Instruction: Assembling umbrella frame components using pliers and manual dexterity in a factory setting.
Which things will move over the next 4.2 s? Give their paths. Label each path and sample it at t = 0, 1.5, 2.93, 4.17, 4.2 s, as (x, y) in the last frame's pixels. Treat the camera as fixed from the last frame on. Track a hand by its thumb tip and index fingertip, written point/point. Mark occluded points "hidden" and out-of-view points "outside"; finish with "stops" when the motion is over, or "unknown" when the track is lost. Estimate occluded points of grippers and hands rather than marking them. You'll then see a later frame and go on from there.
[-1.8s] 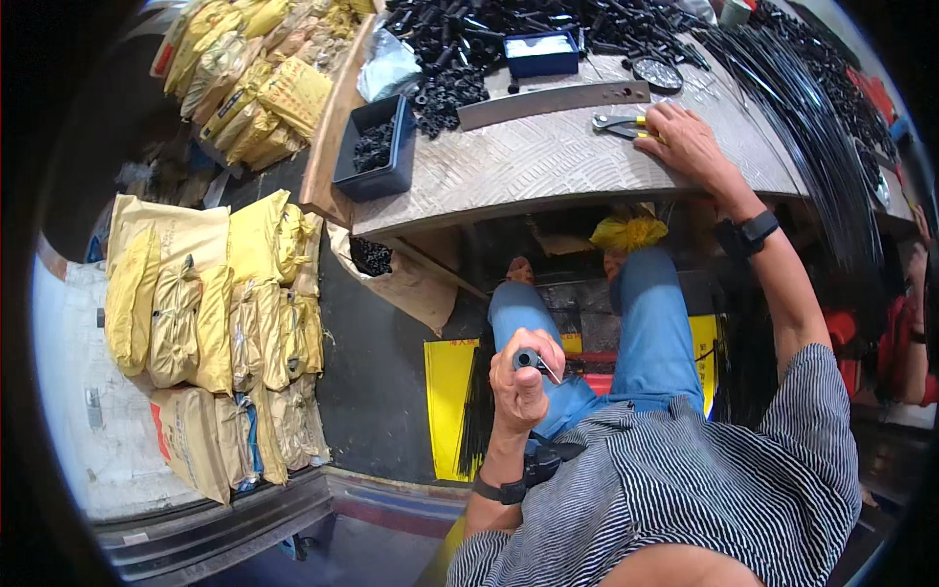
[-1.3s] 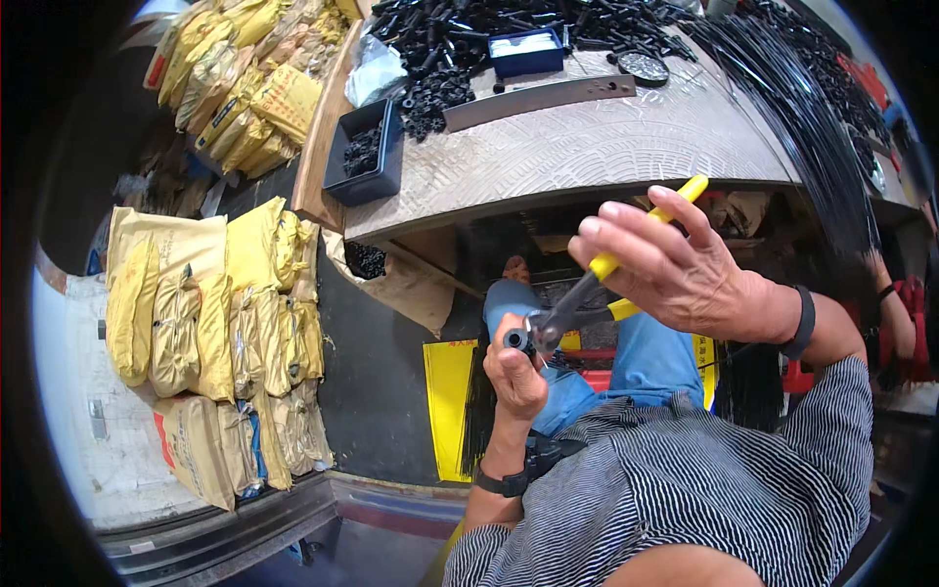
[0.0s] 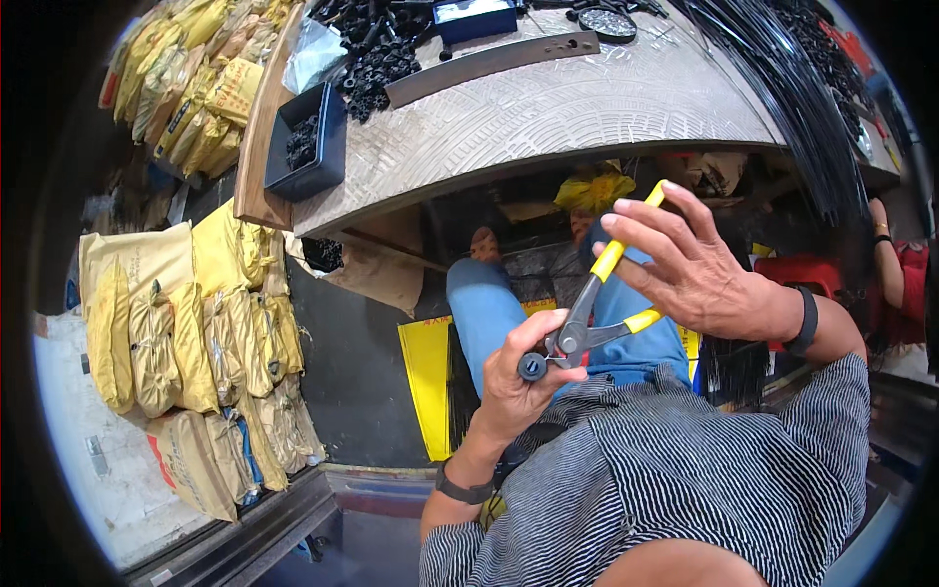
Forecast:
yellow-handled pliers: (602, 304) (559, 307) (563, 231) (641, 247) (636, 250)
black umbrella rib assembly with hub: (533, 368) (487, 337) (517, 321) (561, 350) (559, 350)
left hand: (588, 380)/(552, 316) (474, 359)/(494, 291) (498, 325)/(535, 289) (552, 374)/(576, 323) (551, 372)/(575, 324)
right hand: (645, 277)/(626, 260) (575, 333)/(570, 322) (554, 281)/(562, 272) (592, 335)/(586, 326) (589, 337)/(585, 328)

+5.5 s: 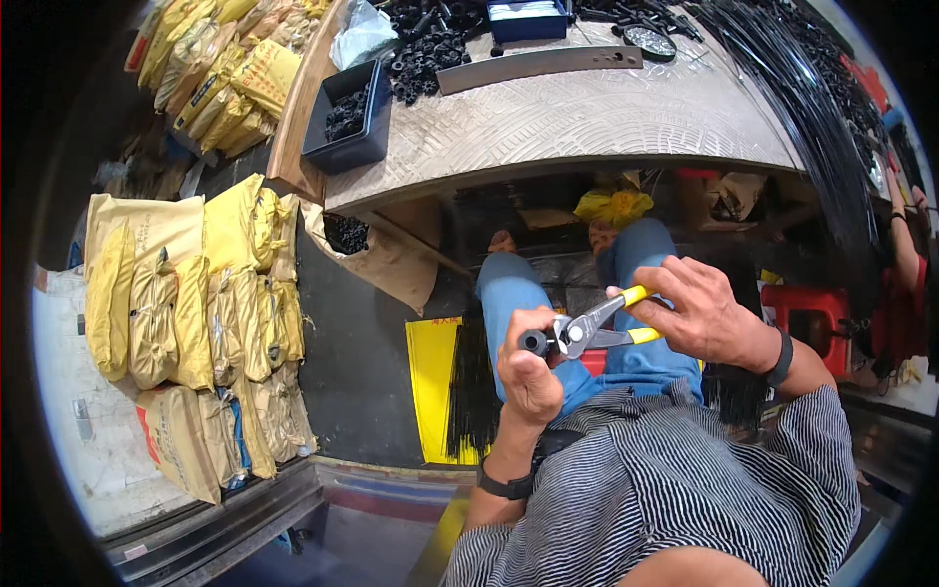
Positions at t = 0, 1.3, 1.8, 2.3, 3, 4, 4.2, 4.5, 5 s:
yellow-handled pliers: (610, 321) (644, 316) (698, 128) (713, 113) stops
black umbrella rib assembly with hub: (534, 343) (554, 342) (369, 411) (455, 359) hidden hidden hidden hidden hidden
bundle of black umbrella ribs: hidden hidden hidden hidden (813, 115) (820, 55) (815, 21) hidden outside
left hand: (518, 362)/(557, 325) (541, 353)/(573, 332) (257, 539)/(227, 472) (432, 319)/(425, 308) (451, 339)/(440, 332) (495, 338)/(491, 334) (492, 338)/(487, 333) (487, 344)/(482, 336) (606, 237)/(615, 212)
right hand: (656, 314)/(629, 300) (693, 335)/(673, 315) (700, 151)/(698, 125) (756, 142)/(758, 122) (756, 112)/(776, 117) (817, 54)/(821, 62) (816, 30)/(819, 41) unknown

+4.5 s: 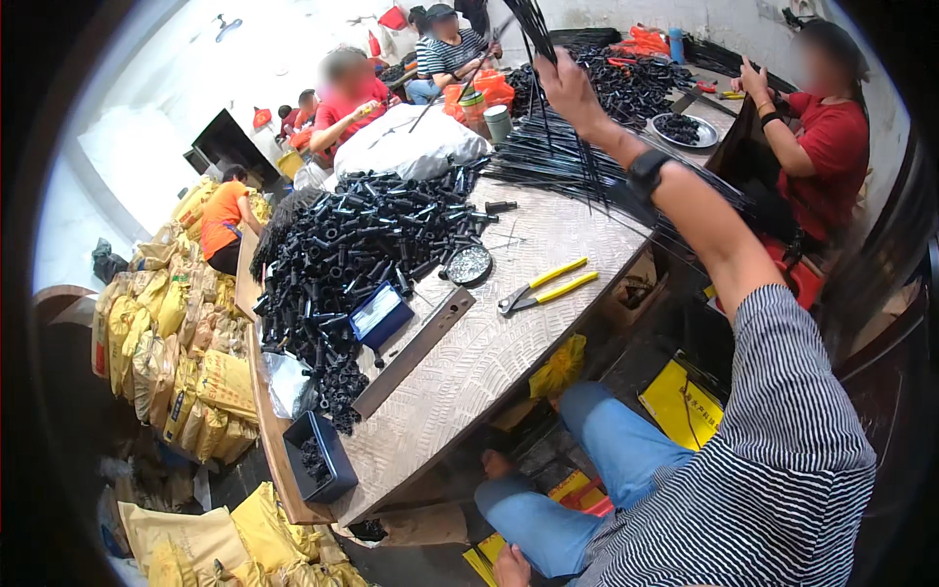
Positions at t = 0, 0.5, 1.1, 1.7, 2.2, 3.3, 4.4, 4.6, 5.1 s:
bundle of black umbrella ribs: (555, 70) (476, 165) (428, 406) (425, 431) (356, 455) (283, 452) (454, 425) (492, 357) (468, 332)
left hand: (517, 547)/(511, 543) (512, 472)/(509, 450) (349, 388)/(399, 335) (391, 416)/(421, 396) (235, 411)/(266, 392) (278, 460)/(307, 439) (437, 401)/(463, 384) (398, 417)/(428, 402) (410, 411)/(425, 380)
right hand: (536, 75)/(541, 65) (478, 184)/(489, 185) (484, 441)/(489, 442) (482, 443)/(465, 444) (575, 471)/(575, 483) (565, 203)/(573, 200) (485, 425)/(463, 417) (488, 368)/(489, 382) (474, 363)/(481, 372)

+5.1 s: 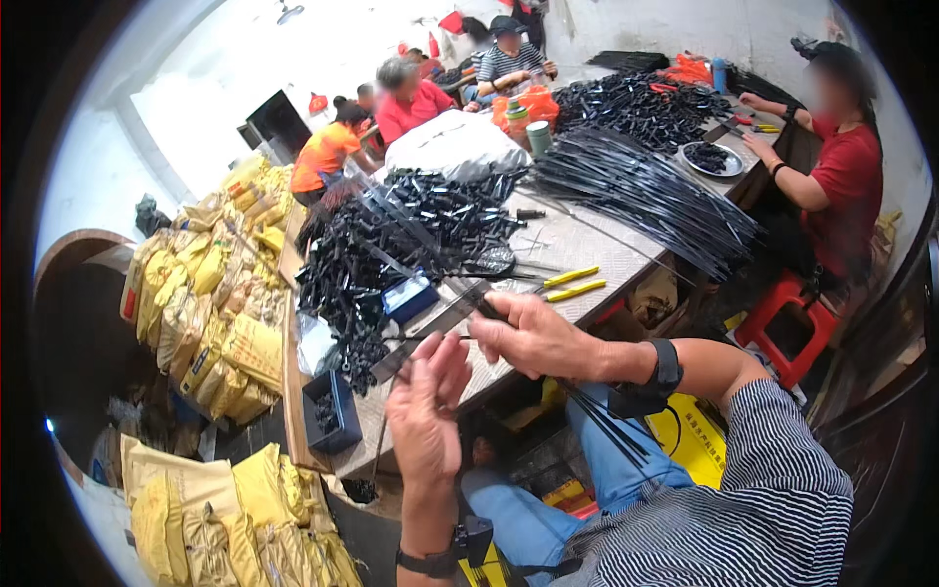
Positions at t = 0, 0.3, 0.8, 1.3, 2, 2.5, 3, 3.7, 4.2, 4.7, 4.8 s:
bundle of black umbrella ribs: (472, 298) (448, 371) (426, 369) (418, 378) (419, 370) (360, 396) (386, 394) (389, 406) (425, 404) (440, 428) (442, 416)
left hand: (417, 359)/(435, 340) (440, 356)/(448, 326) (420, 365)/(432, 339) (416, 371)/(425, 349) (424, 364)/(411, 347) (389, 393)/(373, 372) (415, 398)/(399, 373) (417, 408)/(403, 385) (443, 390)/(433, 371) (453, 410)/(446, 389) (462, 408)/(459, 389)
right hand: (474, 325)/(481, 337) (488, 419)/(484, 398) (466, 400)/(460, 397) (455, 397)/(450, 398) (462, 374)/(459, 376) (588, 205)/(594, 206) (566, 226)/(565, 229) (506, 227)/(508, 226) (477, 433)/(481, 452) (509, 469)/(508, 488) (511, 456)/(504, 475)

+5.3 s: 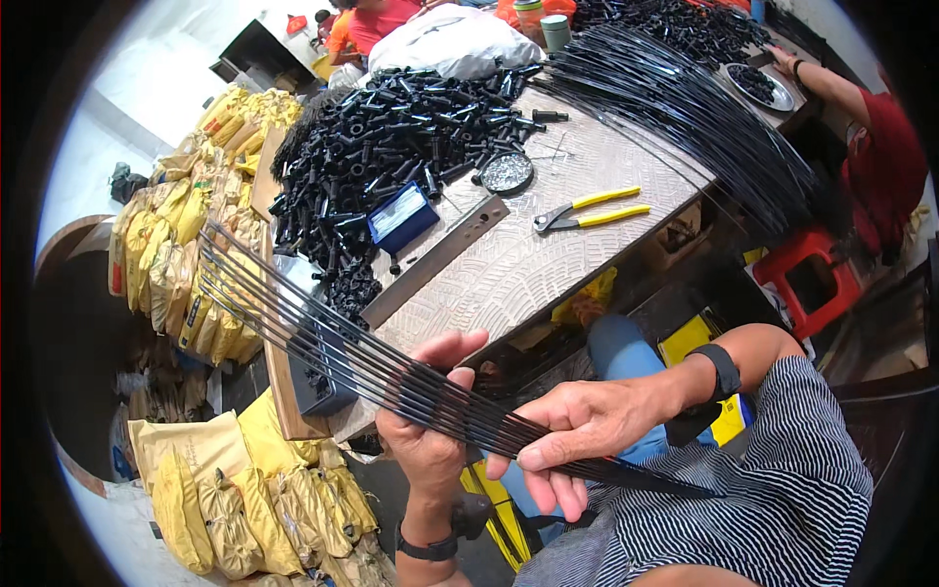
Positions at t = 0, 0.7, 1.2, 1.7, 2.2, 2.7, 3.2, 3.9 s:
bundle of black umbrella ribs: (434, 401) (448, 343) (475, 358) (474, 342) (479, 332) (480, 327) (480, 327) (474, 321)
left hand: (461, 373)/(446, 336) (385, 271)/(384, 233) (510, 379)/(481, 313) (495, 356)/(489, 301) (511, 349)/(490, 303) (497, 341)/(499, 301) (509, 348)/(485, 306) (508, 349)/(499, 303)
right hand: (525, 452)/(506, 474) (495, 390)/(483, 400) (512, 396)/(510, 405) (541, 338)/(555, 323) (526, 266)/(511, 264) (461, 231)/(450, 228) (466, 265)/(430, 269) (447, 262)/(471, 264)

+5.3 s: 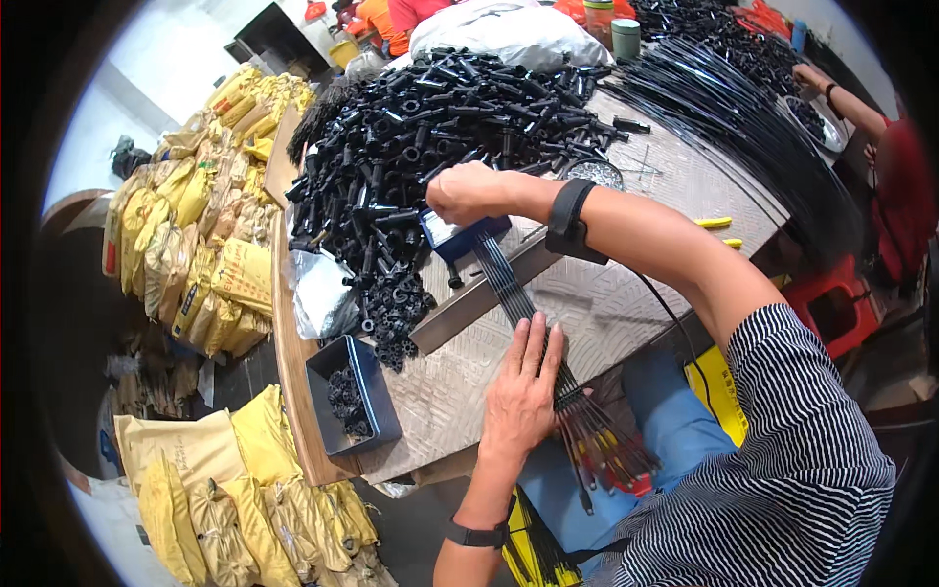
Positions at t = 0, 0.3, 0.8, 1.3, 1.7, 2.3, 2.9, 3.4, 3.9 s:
bundle of black umbrella ribs: (549, 360) (549, 357) (555, 380) stops
thin metal wire: hidden (451, 215) (501, 254) (496, 256) (494, 256) (487, 263) stops
left hand: (589, 391)/(560, 328) (587, 390)/(551, 321) (596, 410)/(554, 347) unknown
right hand: (448, 211)/(447, 209) (470, 218)/(463, 215) (529, 239)/(514, 240) (526, 243)/(511, 244) (511, 241)/(502, 239) (506, 247)/(494, 241) (474, 210)/(473, 209) (452, 214)/(451, 207) (506, 244)/(502, 243)

